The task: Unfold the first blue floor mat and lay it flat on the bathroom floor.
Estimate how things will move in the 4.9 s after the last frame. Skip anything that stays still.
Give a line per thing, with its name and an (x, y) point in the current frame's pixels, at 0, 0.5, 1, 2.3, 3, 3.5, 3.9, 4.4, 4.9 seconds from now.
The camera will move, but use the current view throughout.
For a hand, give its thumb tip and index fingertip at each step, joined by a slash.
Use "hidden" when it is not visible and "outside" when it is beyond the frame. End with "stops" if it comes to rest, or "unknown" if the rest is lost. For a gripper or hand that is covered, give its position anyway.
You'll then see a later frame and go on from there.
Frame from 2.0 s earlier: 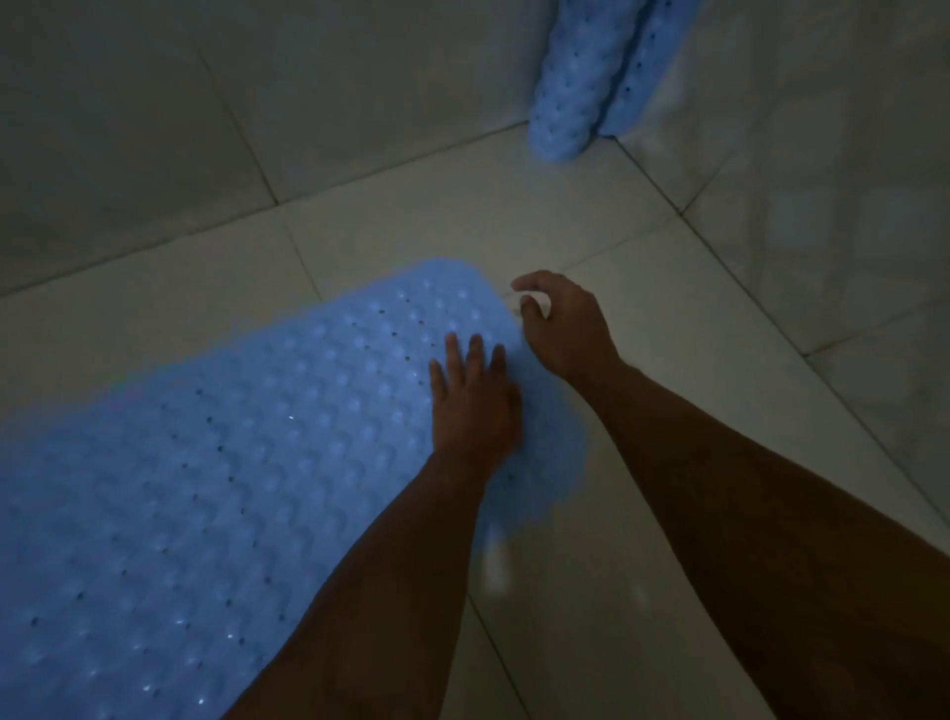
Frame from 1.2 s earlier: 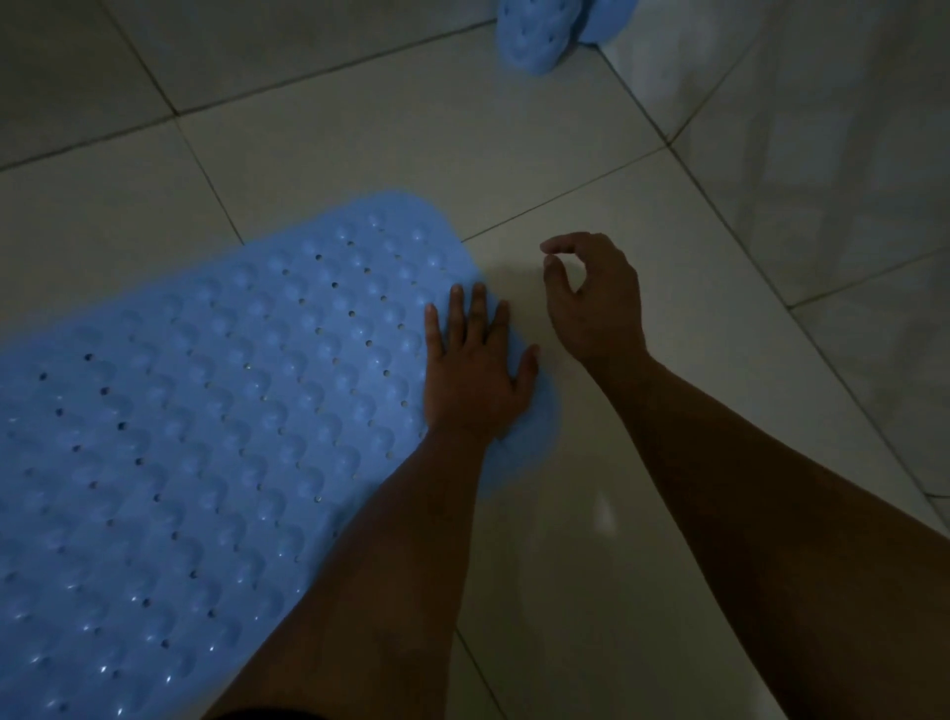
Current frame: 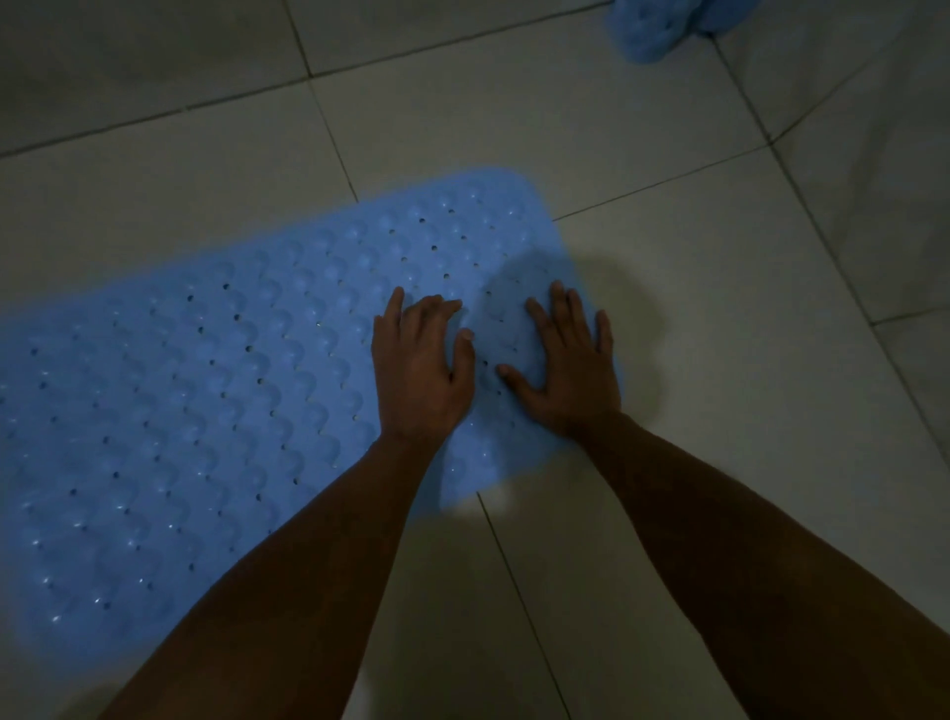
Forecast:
left hand: (461, 330)/(450, 305) (545, 406)/(504, 341) (544, 404)/(511, 343) (327, 408)/(314, 373) (432, 446)/(395, 384) (422, 445)/(394, 387) (220, 451)/(215, 412) (198, 453)/(180, 417) (162, 519)/(149, 474)
right hand: (506, 364)/(540, 301) (540, 299)/(545, 270) (559, 283)/(561, 268) (387, 422)/(411, 365) (423, 364)/(438, 352) (401, 376)/(414, 365) (269, 470)/(282, 420) (250, 488)/(270, 426) (244, 481)/(265, 437)

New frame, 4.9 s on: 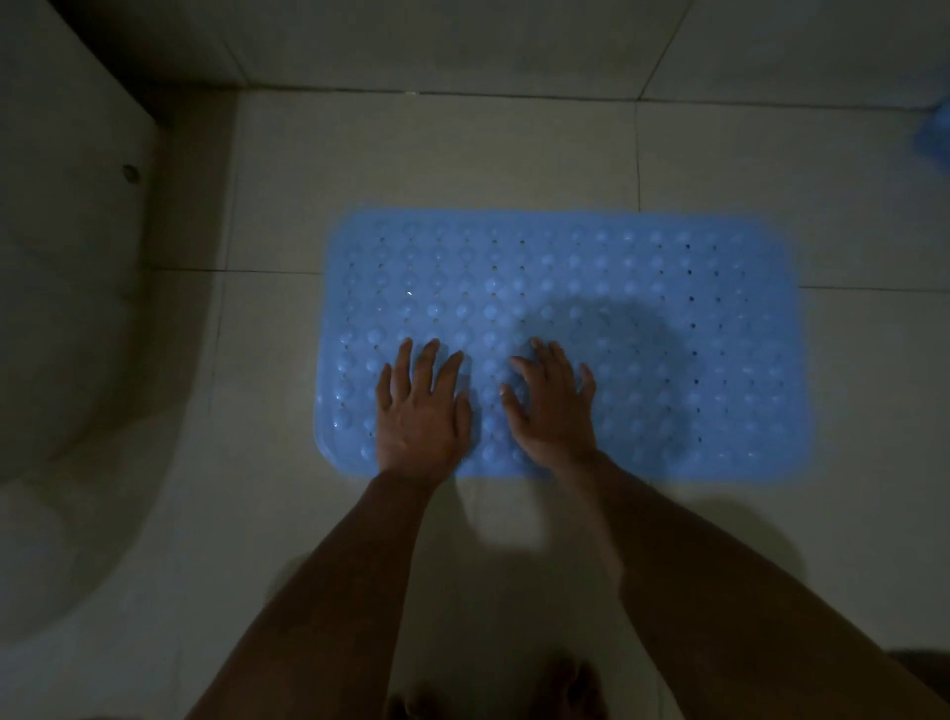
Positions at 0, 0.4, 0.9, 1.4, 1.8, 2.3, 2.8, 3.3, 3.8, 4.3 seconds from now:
left hand: (461, 389)/(451, 355) (517, 407)/(499, 354) (526, 413)/(506, 355) (383, 393)/(379, 355) (341, 397)/(338, 363) (320, 405)/(318, 370) (397, 399)/(381, 361) (419, 399)/(386, 349) (423, 402)/(386, 349) (471, 377)/(438, 341)
right hand: (504, 388)/(517, 363) (547, 362)/(551, 346) (528, 354)/(534, 337) (406, 400)/(415, 364) (374, 416)/(392, 360) (369, 420)/(389, 363) (403, 363)/(415, 332) (413, 361)/(420, 345) (418, 367)/(427, 352) (508, 324)/(518, 320)

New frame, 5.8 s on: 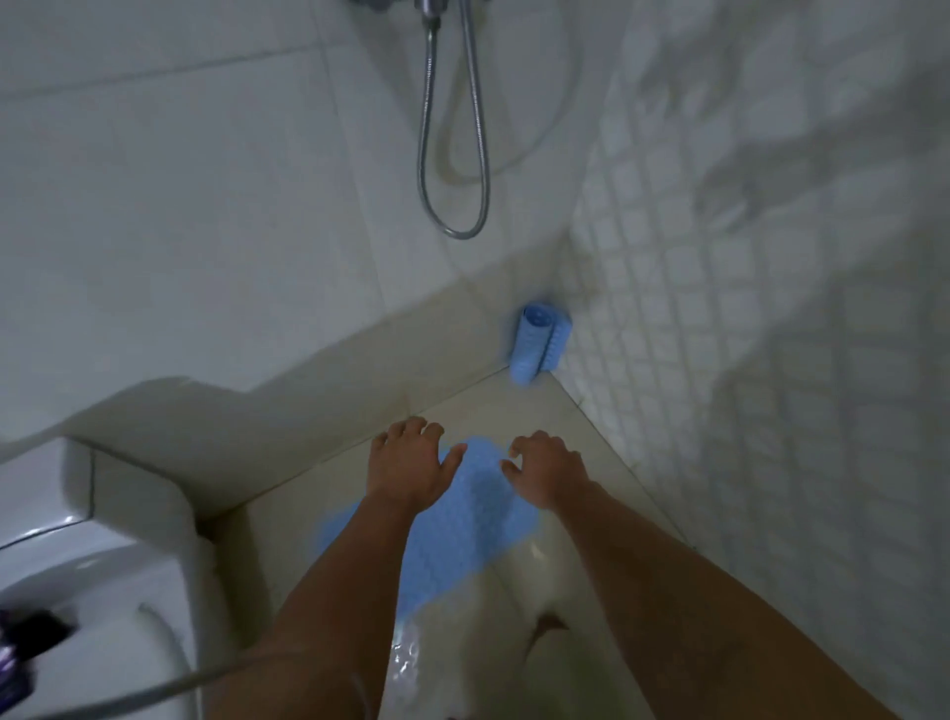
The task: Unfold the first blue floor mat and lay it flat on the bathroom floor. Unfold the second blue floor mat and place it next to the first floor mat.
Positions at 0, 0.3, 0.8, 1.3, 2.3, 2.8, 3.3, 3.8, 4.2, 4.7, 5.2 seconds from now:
blue rubber bath mat: (536, 340) (536, 340) (536, 340) (544, 345) (479, 412) (397, 501) (475, 549) (518, 593) (531, 709) outside outside
left hand: (464, 444)/(439, 433) (524, 394)/(501, 387) (560, 336)/(547, 325) (541, 346)/(544, 329) (511, 346)/(501, 335) (379, 398)/(338, 378) (451, 568)/(431, 553) (477, 691)/(453, 698) outside outside outside
right hand: (502, 461)/(512, 455) (555, 407)/(563, 406) (579, 335)/(581, 329) (551, 349)/(549, 350) (531, 364)/(533, 333) (468, 457)/(475, 396) (607, 490)/(599, 467) (650, 574)/(653, 548) (652, 703)/(658, 684) outside outside

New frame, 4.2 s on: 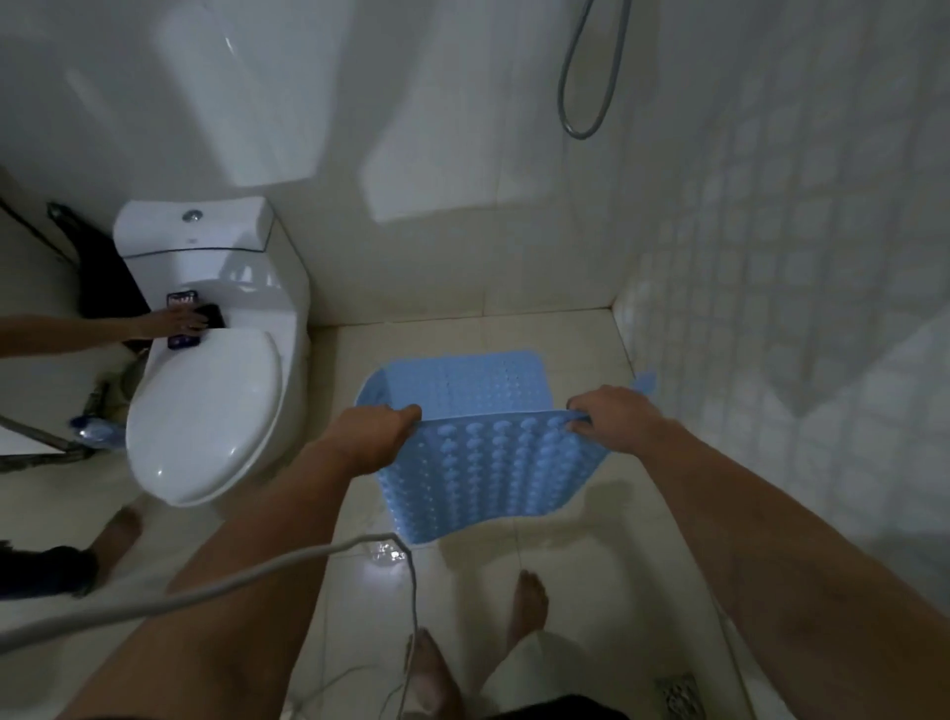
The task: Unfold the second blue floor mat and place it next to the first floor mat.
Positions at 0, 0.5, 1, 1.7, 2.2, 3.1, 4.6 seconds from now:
blue rubber bath mat: (490, 468) (466, 487) (486, 494) (488, 500) (481, 523) (470, 517) (467, 510)
left hand: (406, 432)/(403, 424) (374, 462)/(368, 465) (399, 458)/(387, 470) (407, 473)/(400, 486) (426, 465)/(424, 464) (447, 495)/(423, 474) (446, 490)/(422, 469)
right hand: (570, 419)/(579, 420) (552, 447)/(568, 456) (569, 458)/(578, 465) (569, 475)/(577, 487) (523, 466)/(528, 466) (481, 489)/(503, 464) (478, 486)/(502, 459)

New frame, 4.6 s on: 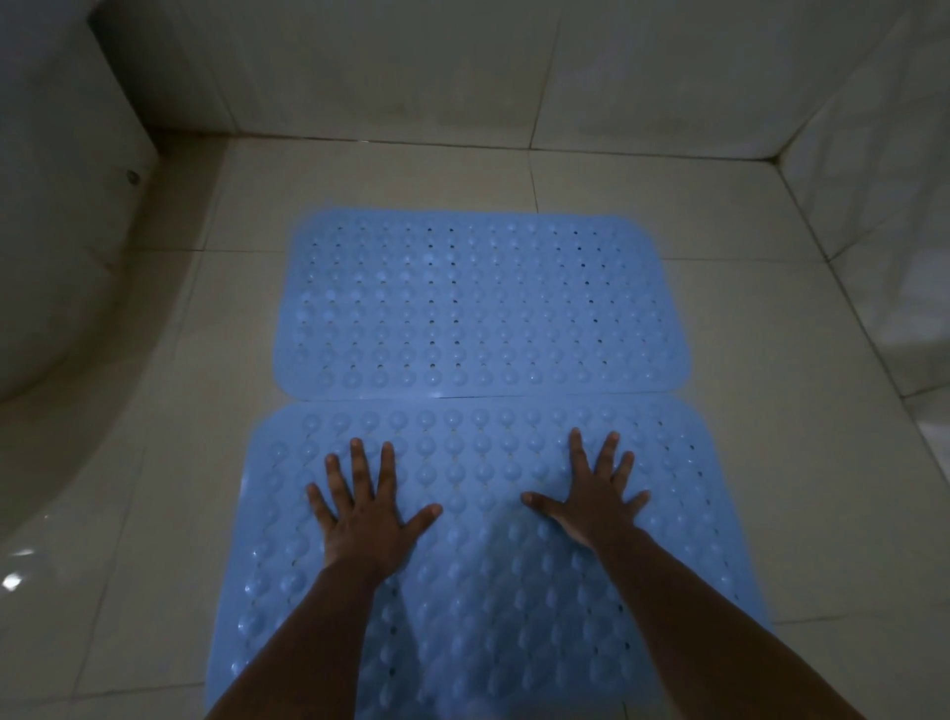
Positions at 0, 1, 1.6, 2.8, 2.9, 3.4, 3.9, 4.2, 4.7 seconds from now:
left hand: (437, 502)/(379, 444) (357, 431)/(327, 391) (365, 437)/(323, 396) (298, 425)/(288, 393) (298, 419)/(287, 386) (300, 412)/(283, 381) (321, 390)/(308, 363) (478, 425)/(460, 389) (488, 431)/(465, 389)
right hand: (520, 495)/(578, 432) (413, 432)/(442, 391) (390, 407)/(400, 392) (318, 446)/(350, 396) (319, 447)/(350, 396) (318, 446)/(351, 396) (363, 402)/(368, 364) (491, 394)/(489, 369) (514, 393)/(511, 379)

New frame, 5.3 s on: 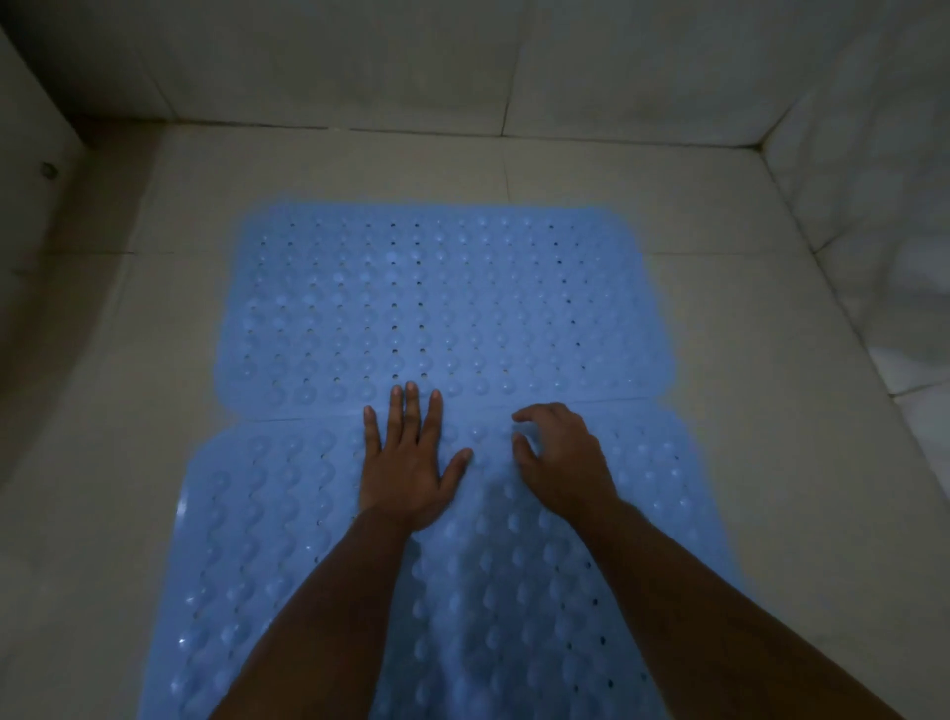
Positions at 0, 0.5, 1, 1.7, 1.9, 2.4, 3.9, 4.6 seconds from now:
left hand: (463, 449)/(431, 394) (410, 450)/(405, 425) (401, 425)/(390, 398) (525, 444)/(511, 411) (596, 440)/(559, 394) (599, 449)/(562, 399) (547, 397)/(531, 372) (538, 403)/(519, 371)
right hand: (516, 437)/(515, 421) (424, 452)/(446, 405) (423, 449)/(445, 402) (562, 375)/(566, 361) (652, 390)/(653, 381) (659, 401)/(653, 394) (571, 426)/(606, 387) (567, 422)/(604, 377)

